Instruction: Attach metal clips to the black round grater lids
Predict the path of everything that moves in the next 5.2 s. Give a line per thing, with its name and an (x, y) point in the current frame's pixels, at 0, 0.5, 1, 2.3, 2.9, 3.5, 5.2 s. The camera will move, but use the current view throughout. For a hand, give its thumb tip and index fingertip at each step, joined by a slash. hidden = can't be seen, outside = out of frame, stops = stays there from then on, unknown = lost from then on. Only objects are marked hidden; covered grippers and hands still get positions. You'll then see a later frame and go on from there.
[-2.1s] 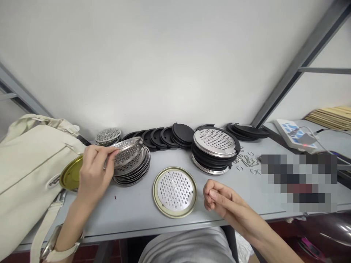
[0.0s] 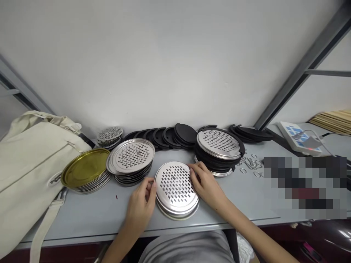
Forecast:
silver slotted metal lid: (177, 186) (178, 192) (178, 191) (179, 196) (181, 201) (174, 178) (167, 184)
black round plastic lid: (253, 132) (253, 132) (253, 132) (253, 132) (253, 132) (253, 132) (252, 117)
left hand: (156, 185)/(156, 187) (155, 185)/(153, 190) (161, 189)/(157, 188) (162, 187)/(158, 176) (165, 187)/(165, 189) (168, 189)/(168, 182) (158, 185)/(161, 183)
right hand: (191, 170)/(184, 167) (192, 171)/(187, 171) (191, 169)/(188, 172) (188, 172)/(197, 183) (186, 173)/(193, 184) (187, 183)/(184, 188) (254, 119)/(254, 120)

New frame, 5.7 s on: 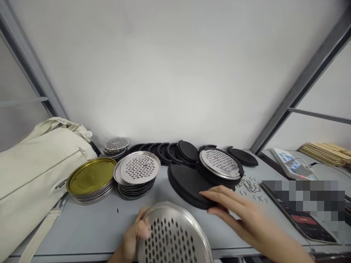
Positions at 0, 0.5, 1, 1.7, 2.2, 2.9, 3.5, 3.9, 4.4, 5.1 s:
silver slotted metal lid: (173, 240) (172, 228) (194, 210) (195, 209) (192, 216) (189, 217) (188, 222) (186, 218) (185, 216) (185, 213)
black round plastic lid: (195, 186) (180, 184) (165, 187) (172, 212) (172, 215) (174, 217) (181, 222) (181, 219) stops
left hand: (147, 230)/(155, 214) (153, 204)/(157, 199) (158, 200)/(167, 207) (163, 204)/(165, 200) (160, 200)/(162, 192) (160, 201)/(164, 192) (163, 202)/(169, 195) (162, 200)/(166, 195) (163, 201)/(169, 191) (160, 198)/(163, 194)
right hand: (214, 209)/(202, 194) (192, 223)/(184, 226) (212, 196)/(208, 198) (210, 197)/(208, 198) (207, 207)/(204, 199) (201, 204)/(203, 198) (198, 204)/(197, 202) (203, 203)/(208, 211) (199, 202)/(208, 219) outside/(174, 220)

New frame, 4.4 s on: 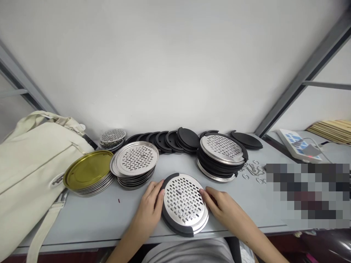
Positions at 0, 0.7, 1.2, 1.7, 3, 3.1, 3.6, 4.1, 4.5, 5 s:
black round plastic lid: (182, 205) (183, 204) (191, 209) (191, 201) (180, 196) (181, 197) (184, 200) stops
small metal clip: hidden hidden hidden hidden hidden hidden (247, 174) (246, 173) (248, 187) (186, 167)
left hand: (163, 190)/(168, 180) (159, 187)/(163, 183) (157, 186)/(162, 184) (160, 196)/(168, 186) (166, 190)/(166, 183) (166, 192)/(165, 182) (161, 190)/(161, 182) (161, 190)/(161, 184) (158, 192)/(160, 184) (185, 165)/(187, 167)
right hand: (200, 189)/(209, 204) (191, 247)/(174, 207) (200, 235)/(185, 209) (200, 172)/(192, 174) (263, 169)/(262, 171) (254, 169)/(256, 170) (250, 172)/(254, 175) (250, 176)/(248, 173) (247, 189)/(251, 193) (190, 169)/(187, 169)

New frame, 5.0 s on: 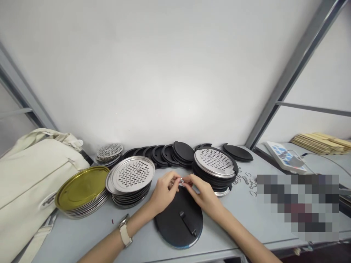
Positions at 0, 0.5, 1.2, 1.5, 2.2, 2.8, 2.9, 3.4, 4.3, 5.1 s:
small metal clip: (182, 181) (179, 182) (182, 187) stops
right hand: (185, 182)/(182, 183) (184, 189)/(181, 184) (186, 189)/(185, 191) (187, 187)/(187, 189) (187, 187)/(185, 187) (187, 187)/(185, 189) stops

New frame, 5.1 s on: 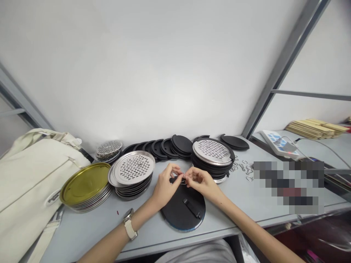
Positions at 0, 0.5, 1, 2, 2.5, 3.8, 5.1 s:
left hand: (180, 175)/(180, 170) (183, 183)/(183, 181) (181, 184)/(181, 183) (181, 176)/(182, 177) (181, 177)/(182, 178) (181, 178)/(183, 179) (184, 184)/(187, 183)

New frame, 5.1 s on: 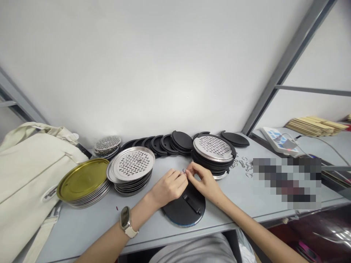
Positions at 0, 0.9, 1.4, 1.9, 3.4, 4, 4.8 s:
small metal clip: (184, 171) (186, 171) (186, 170) (185, 172) (187, 178) (189, 184) (183, 186)
right hand: (187, 171)/(189, 176) (188, 172)/(187, 174) (187, 174)/(188, 173) (188, 177)/(186, 173) (194, 173)/(197, 181) (192, 184)/(192, 182) (189, 191)/(187, 191)

